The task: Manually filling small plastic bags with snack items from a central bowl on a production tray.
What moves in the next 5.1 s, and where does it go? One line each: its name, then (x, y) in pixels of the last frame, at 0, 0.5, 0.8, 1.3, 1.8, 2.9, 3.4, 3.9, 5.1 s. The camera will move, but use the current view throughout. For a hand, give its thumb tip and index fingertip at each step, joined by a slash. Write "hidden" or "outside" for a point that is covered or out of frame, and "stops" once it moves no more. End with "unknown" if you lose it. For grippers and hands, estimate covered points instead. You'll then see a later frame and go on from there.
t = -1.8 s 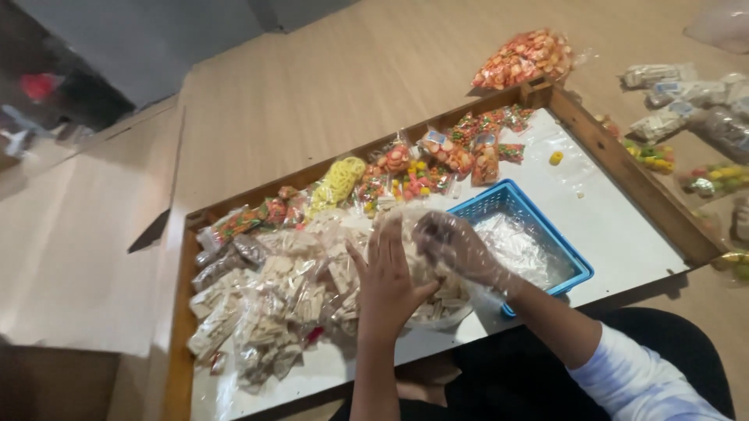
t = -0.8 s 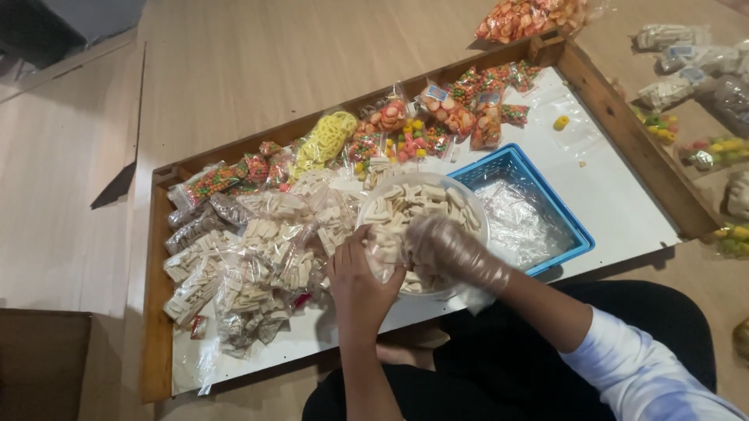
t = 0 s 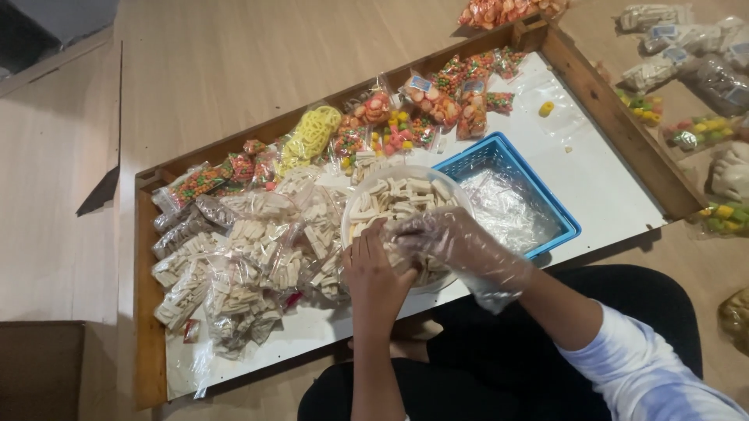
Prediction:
clear zip bag for pale snack sticks: (392, 248) (382, 253) (335, 290) (349, 265) (381, 247) (372, 259) (329, 292) (341, 294) (342, 296)
left hand: (408, 273)/(383, 221) (407, 268)/(368, 226) (335, 301)/(306, 247) (378, 264)/(335, 232) (399, 270)/(368, 222) (397, 274)/(352, 229) (323, 280)/(286, 244) (310, 271)/(281, 247) (336, 272)/(288, 237)
right hand: (390, 249)/(386, 247) (405, 211)/(404, 208) (397, 278)/(402, 256) (394, 271)/(394, 250) (400, 252)/(394, 240) (409, 244)/(401, 234) (414, 271)/(402, 255) (415, 245)/(403, 230) (403, 225)/(393, 214)

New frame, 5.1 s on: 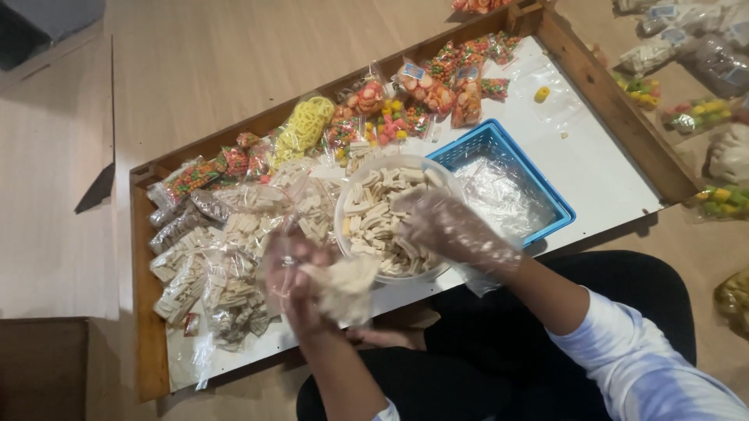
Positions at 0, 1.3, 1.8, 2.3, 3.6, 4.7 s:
clear zip bag for pale snack sticks: (335, 287) (381, 239) (386, 237) (377, 240) (337, 269) (387, 227)
left hand: (328, 263)/(279, 228) (401, 243)/(363, 210) (408, 253)/(368, 209) (401, 251)/(352, 215) (345, 252)/(295, 228) (402, 237)/(363, 198)
right hand: (394, 214)/(384, 203) (396, 230)/(392, 230) (386, 237)/(377, 206) (422, 195)/(410, 165) (387, 241)/(382, 227) (397, 212)/(393, 195)

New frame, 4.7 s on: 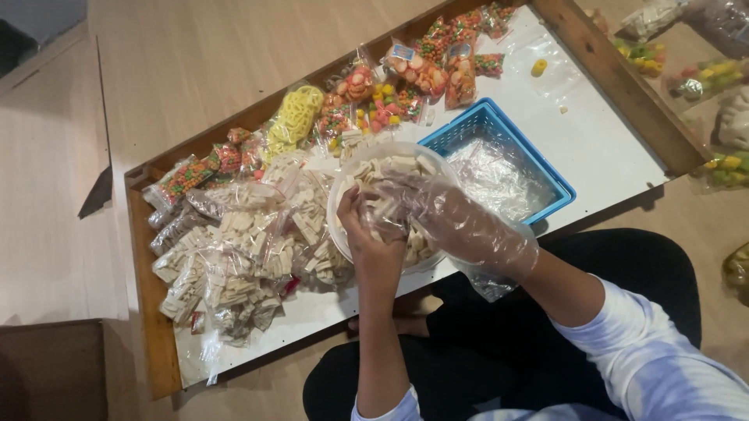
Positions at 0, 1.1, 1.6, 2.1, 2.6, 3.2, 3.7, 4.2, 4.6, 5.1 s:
clear zip bag for pale snack sticks: (384, 218) (313, 268) (323, 263) (339, 253) (356, 232) (353, 234) (333, 271) (403, 240) stops
left hand: (399, 227)/(357, 189) (271, 252)/(263, 229) (302, 243)/(270, 225) (343, 231)/(298, 212) (364, 236)/(337, 204) (372, 238)/(336, 204) (299, 251)/(295, 217) (399, 242)/(378, 202) (413, 241)/(387, 206) (383, 236)/(387, 228)
right hand: (392, 203)/(387, 186) (407, 186)/(404, 173) (409, 217)/(410, 214) (384, 233)/(380, 223) (390, 197)/(386, 190) (382, 200)/(369, 192) (394, 199)/(382, 181) (394, 229)/(387, 202) (409, 219)/(413, 212) (399, 213)/(403, 216)

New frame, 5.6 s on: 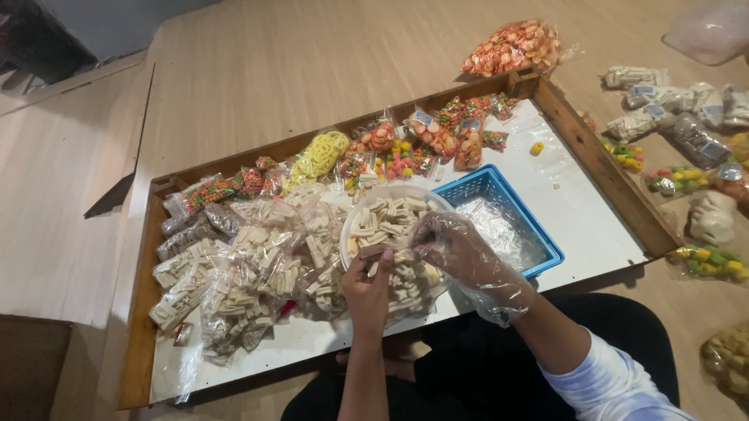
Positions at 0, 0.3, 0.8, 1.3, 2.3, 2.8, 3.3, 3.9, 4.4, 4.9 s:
clear zip bag for pale snack sticks: (407, 281) (409, 282) (414, 285) (405, 270) (249, 260) stops
left hand: (392, 257)/(392, 255) (393, 252)/(395, 249) (395, 254)/(397, 250) (429, 283)/(403, 251) (318, 258)/(280, 242) (513, 268)/(512, 258) (532, 244)/(525, 237) (528, 250)/(525, 245) (488, 239)/(489, 235) (542, 252)/(541, 245)
right hand: (407, 253)/(410, 246) (418, 249)/(416, 248) (412, 250)/(411, 246) (408, 246)/(406, 243) (515, 179)/(528, 154) (620, 176)/(636, 173) (598, 169)/(601, 161) (596, 170)/(596, 166) (596, 173)/(594, 168) (510, 219)/(507, 218)

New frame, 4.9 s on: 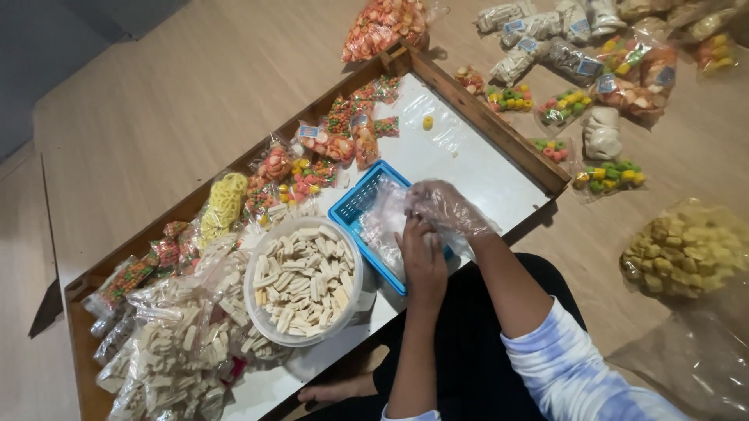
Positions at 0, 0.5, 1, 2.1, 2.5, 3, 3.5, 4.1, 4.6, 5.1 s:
clear zip bag for pale snack sticks: (398, 222) (406, 225) (413, 228) (426, 193) (418, 202) (333, 270) (303, 280) (312, 275) (314, 281) (332, 283)
left hand: (434, 236)/(431, 230) (399, 205)/(388, 210) (403, 217)/(397, 215) (410, 228)/(408, 221) (422, 247)/(412, 230) (304, 281)/(309, 272) (304, 309)/(295, 306) (320, 303)/(322, 302) (310, 301)/(316, 302) (298, 311)/(302, 326)
right hand: (412, 205)/(411, 203) (399, 203)/(397, 206) (432, 195)/(420, 173) (463, 151)/(463, 151) (445, 162)/(445, 168) (355, 241)/(361, 234) (284, 302)/(294, 292) (315, 291)/(309, 296) (303, 310)/(309, 302) (361, 284)/(363, 278)

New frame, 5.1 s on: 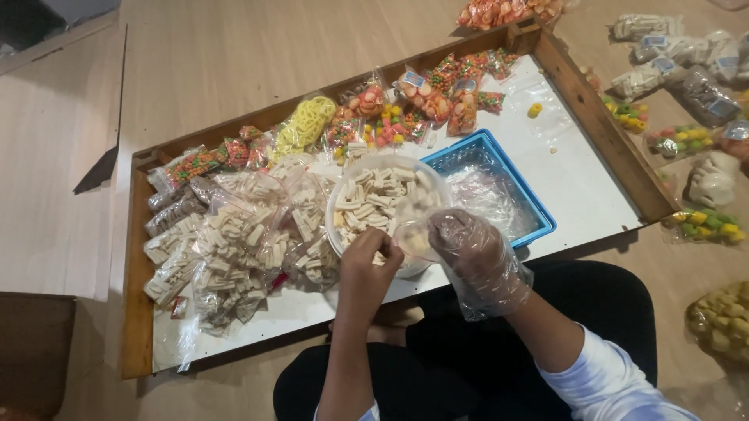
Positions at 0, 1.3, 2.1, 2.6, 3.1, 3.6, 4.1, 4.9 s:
clear zip bag for pale snack sticks: (418, 228) (412, 223) (405, 232) (388, 248) (333, 241) (354, 219) (367, 212) (375, 218)
left hand: (393, 239)/(392, 254) (365, 225)/(377, 232) (416, 267)/(383, 205) (398, 273)/(373, 226) (357, 251)/(330, 224) (372, 235)/(348, 204) (384, 227)/(357, 199) (391, 229)/(367, 198)
right hand: (434, 241)/(438, 236) (458, 224)/(437, 191) (434, 234)/(413, 207) (423, 229)/(408, 221) (371, 202)/(367, 190) (359, 219)/(355, 210) (388, 218)/(383, 209) (384, 221)/(382, 208)

